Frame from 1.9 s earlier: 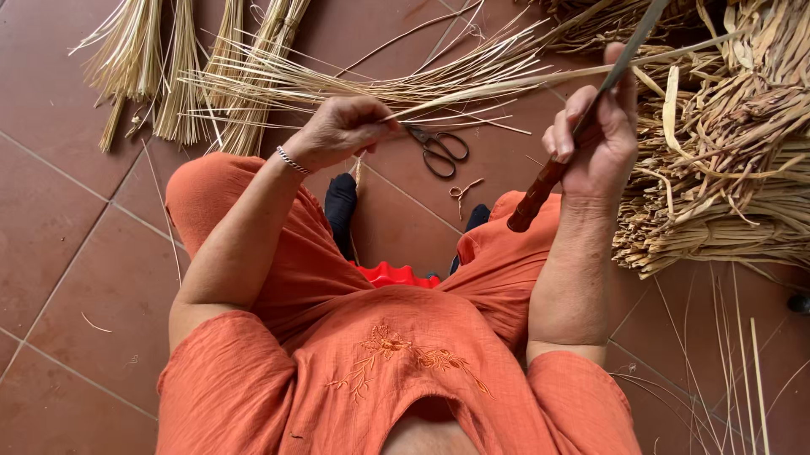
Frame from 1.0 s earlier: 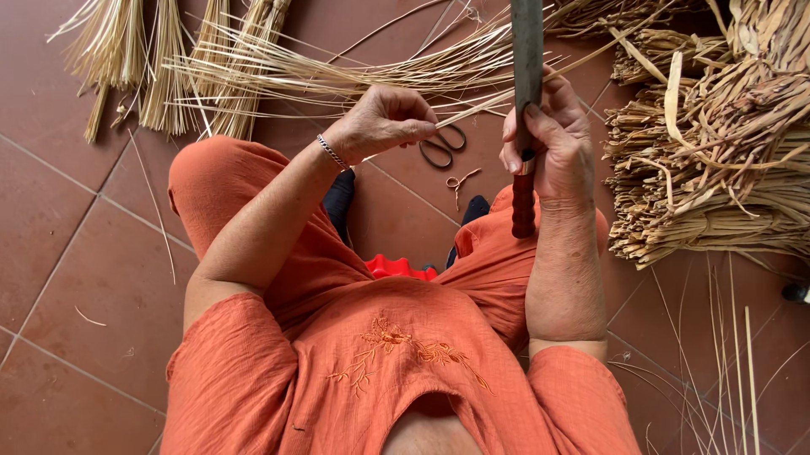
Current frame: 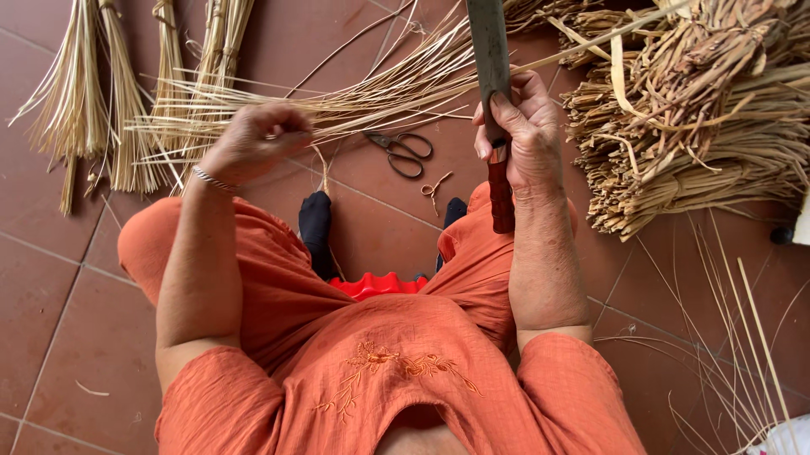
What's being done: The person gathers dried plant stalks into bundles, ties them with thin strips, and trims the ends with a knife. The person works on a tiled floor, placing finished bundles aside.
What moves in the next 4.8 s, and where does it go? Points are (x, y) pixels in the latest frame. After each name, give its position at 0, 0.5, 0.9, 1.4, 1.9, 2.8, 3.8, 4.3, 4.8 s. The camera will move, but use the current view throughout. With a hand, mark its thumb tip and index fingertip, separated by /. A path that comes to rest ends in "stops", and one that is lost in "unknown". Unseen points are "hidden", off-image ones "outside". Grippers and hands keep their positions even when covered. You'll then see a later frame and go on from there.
cleaver knife with wooden handle: (495, 88) (426, 109) (458, 101) (514, 89) (455, 109) (562, 92) (513, 109) (544, 116) (562, 96)
long pale plant strip: (481, 78) (465, 82) (443, 101) (434, 91) (398, 134) (377, 78) (387, 102) (412, 159) (431, 39)
left hand: (309, 138)/(309, 134) (361, 130)/(368, 110) (369, 129)/(364, 124) (298, 124)/(293, 116) (366, 160)/(371, 131) (267, 89)/(263, 86) (436, 88)/(435, 78) outside outside
right hand: (497, 94)/(497, 80) (432, 113)/(435, 99) (460, 108)/(465, 95) (518, 91)/(525, 79) (460, 110)/(468, 96) (560, 85)/(568, 73) (525, 98)/(522, 70) (575, 95)/(536, 55) (598, 98)/(554, 41)

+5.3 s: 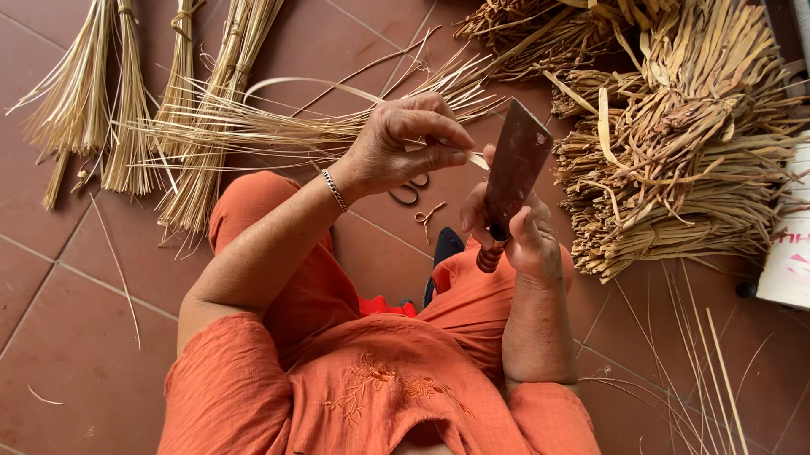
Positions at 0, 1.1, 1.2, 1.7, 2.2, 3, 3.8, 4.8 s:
cleaver knife with wooden handle: (509, 190) (628, 175) (605, 167) (561, 148) (610, 156) (562, 148) (538, 133) (490, 144)
long pale plant strip: (354, 91) (525, 80) (528, 73) (560, 126) (569, 122) (556, 129) (505, 81) (463, 23)
left hand: (463, 163)/(466, 147) (407, 128)/(411, 123) (423, 137)/(428, 132) (462, 153)/(464, 152) (420, 157)/(426, 153) (439, 167)/(446, 161) (432, 132)/(433, 130) (365, 96)/(366, 104)
right hand: (529, 212)/(492, 149) (623, 152)/(605, 138) (560, 149)/(550, 142) (492, 150)/(493, 152) (558, 142)/(550, 138) (488, 153)/(500, 137) (526, 145)/(501, 112) (464, 159)/(477, 106)

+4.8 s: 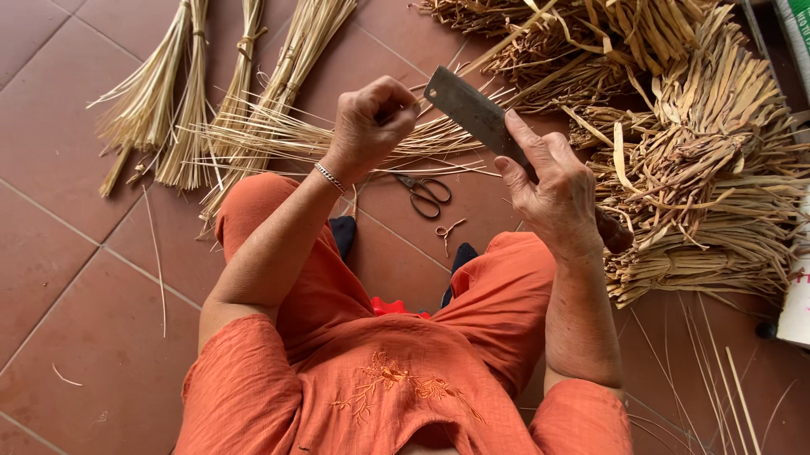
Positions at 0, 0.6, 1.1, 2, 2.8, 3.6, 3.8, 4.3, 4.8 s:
cleaver knife with wooden handle: (519, 149) (520, 181) (504, 173) (508, 90) (648, 99) (423, 158) (418, 162) (377, 177) (350, 200)
long pale plant strip: (500, 47) (465, 54) (447, 49) (410, 127) (202, 234) (365, 137) (382, 140) (364, 187) (293, 278)
left hand: (409, 105)/(408, 111) (390, 98)/(385, 101) (374, 94)/(371, 102) (289, 231)/(289, 228) (207, 229)/(210, 225) (367, 154)/(360, 153) (381, 156)/(375, 150) (356, 205)/(356, 191) (267, 279)/(280, 283)
right hand: (494, 163)/(509, 115) (491, 197)/(507, 144) (477, 192)/(492, 138) (485, 92)/(530, 44) (664, 67)/(659, 48) (452, 142)/(395, 128) (442, 149)/(396, 149) (377, 181)/(362, 156) (357, 212)/(349, 175)

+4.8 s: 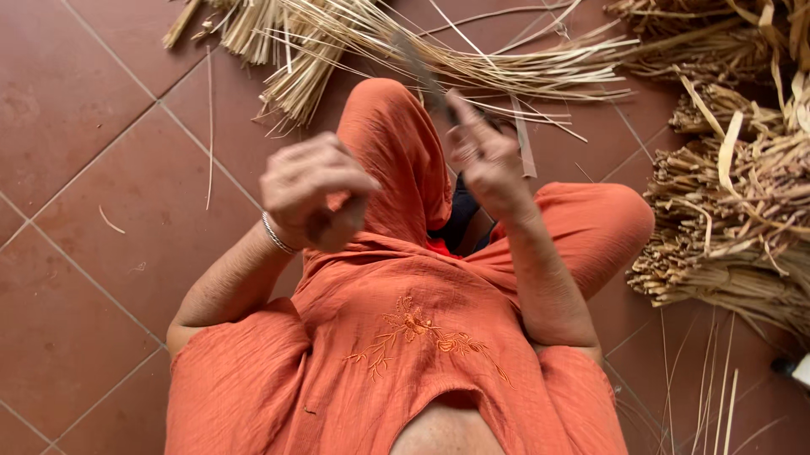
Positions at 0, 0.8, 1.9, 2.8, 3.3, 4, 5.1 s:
cleaver knife with wooden handle: (449, 116) outside (481, 126) (512, 126) (551, 116) (500, 131) (551, 115)
long pale plant strip: (380, 183) (413, 103) (457, 110) (506, 106) (510, 105) (544, 91) (533, 102)
left hand: (352, 177)/(368, 184) (458, 126)/(444, 124) (372, 133)/(389, 116) (401, 152)/(408, 151) (328, 161)/(335, 158) (446, 137)/(448, 135) (388, 145)/(391, 142)
right hand: (455, 131)/(454, 88) outside (486, 122)/(476, 101) (518, 118)/(514, 101) (561, 106)/(565, 90) (504, 122)/(506, 109) (561, 106)/(566, 94)

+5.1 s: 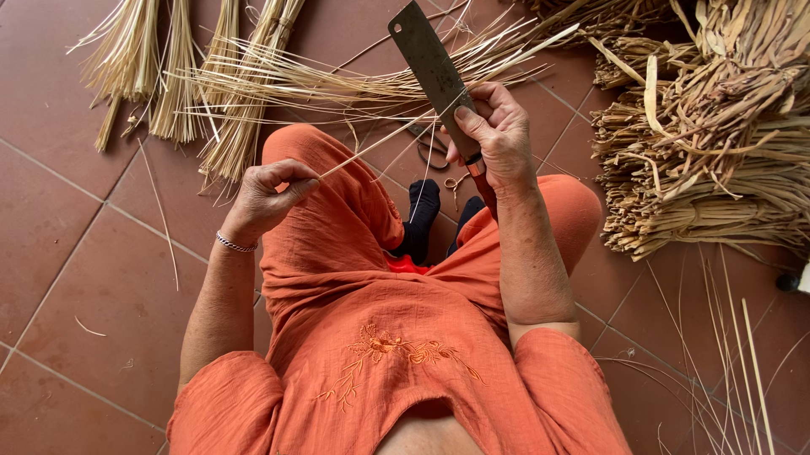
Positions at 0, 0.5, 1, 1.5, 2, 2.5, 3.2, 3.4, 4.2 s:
cleaver knife with wooden handle: (456, 116) (503, 92) (599, 90) (509, 92) (514, 81) (575, 104) (411, 130) (412, 129) (448, 117)
long pale plant strip: (437, 109) (437, 112) (366, 108) (374, 130) (353, 140) (28, 69) (378, 107) (384, 109) (424, 103)
left hand: (318, 185)/(321, 181) (301, 184)/(303, 179) (287, 166)/(288, 160) (275, 174)/(276, 162) (265, 186)/(265, 175) (56, 88)/(63, 92) (341, 120)/(343, 117) (362, 141)/(369, 144) (331, 163)/(335, 164)
right hand: (461, 106)/(463, 93) (508, 84)/(511, 77) (612, 82)/(612, 66) (522, 88)/(555, 37) (518, 79)/(531, 42) (596, 79)/(586, 75) (413, 127)/(405, 90) (413, 124)/(405, 96) (452, 114)/(446, 87)

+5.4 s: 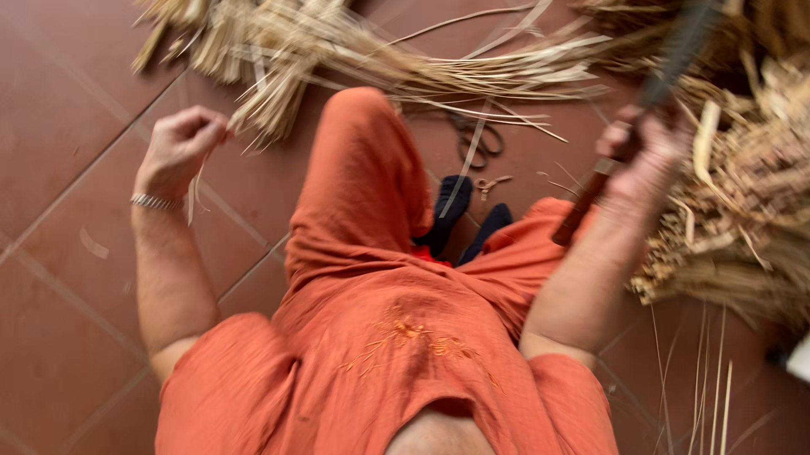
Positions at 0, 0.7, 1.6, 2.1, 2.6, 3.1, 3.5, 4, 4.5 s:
cleaver knife with wooden handle: (639, 114) (668, 145) (671, 161) (681, 174) (525, 160) (519, 121) (537, 98) (529, 86) (534, 75)
long pale plant strip: (215, 145) (195, 187) (168, 145) stops
thin pale split strip: (478, 133) (478, 133) (478, 133) (495, 104) (534, 92) (539, 84) (555, 63) (580, 34) (547, 39)
left hand: (223, 127)/(227, 127) (225, 219)/(224, 220) (457, 141)/(451, 144) (468, 161)/(476, 154) (458, 139)/(469, 131) (434, 141)/(436, 138) (382, 132)/(390, 125) (423, 102)/(432, 95) (336, 107)/(342, 106)
right hand: (645, 110)/(666, 94) (687, 125)/(678, 136) (698, 135)/(694, 123) (702, 151)/(703, 144) (533, 150)/(531, 119) (527, 118)/(527, 84) (543, 101)/(548, 64) (538, 87)/(541, 48) (543, 78)/(548, 38)

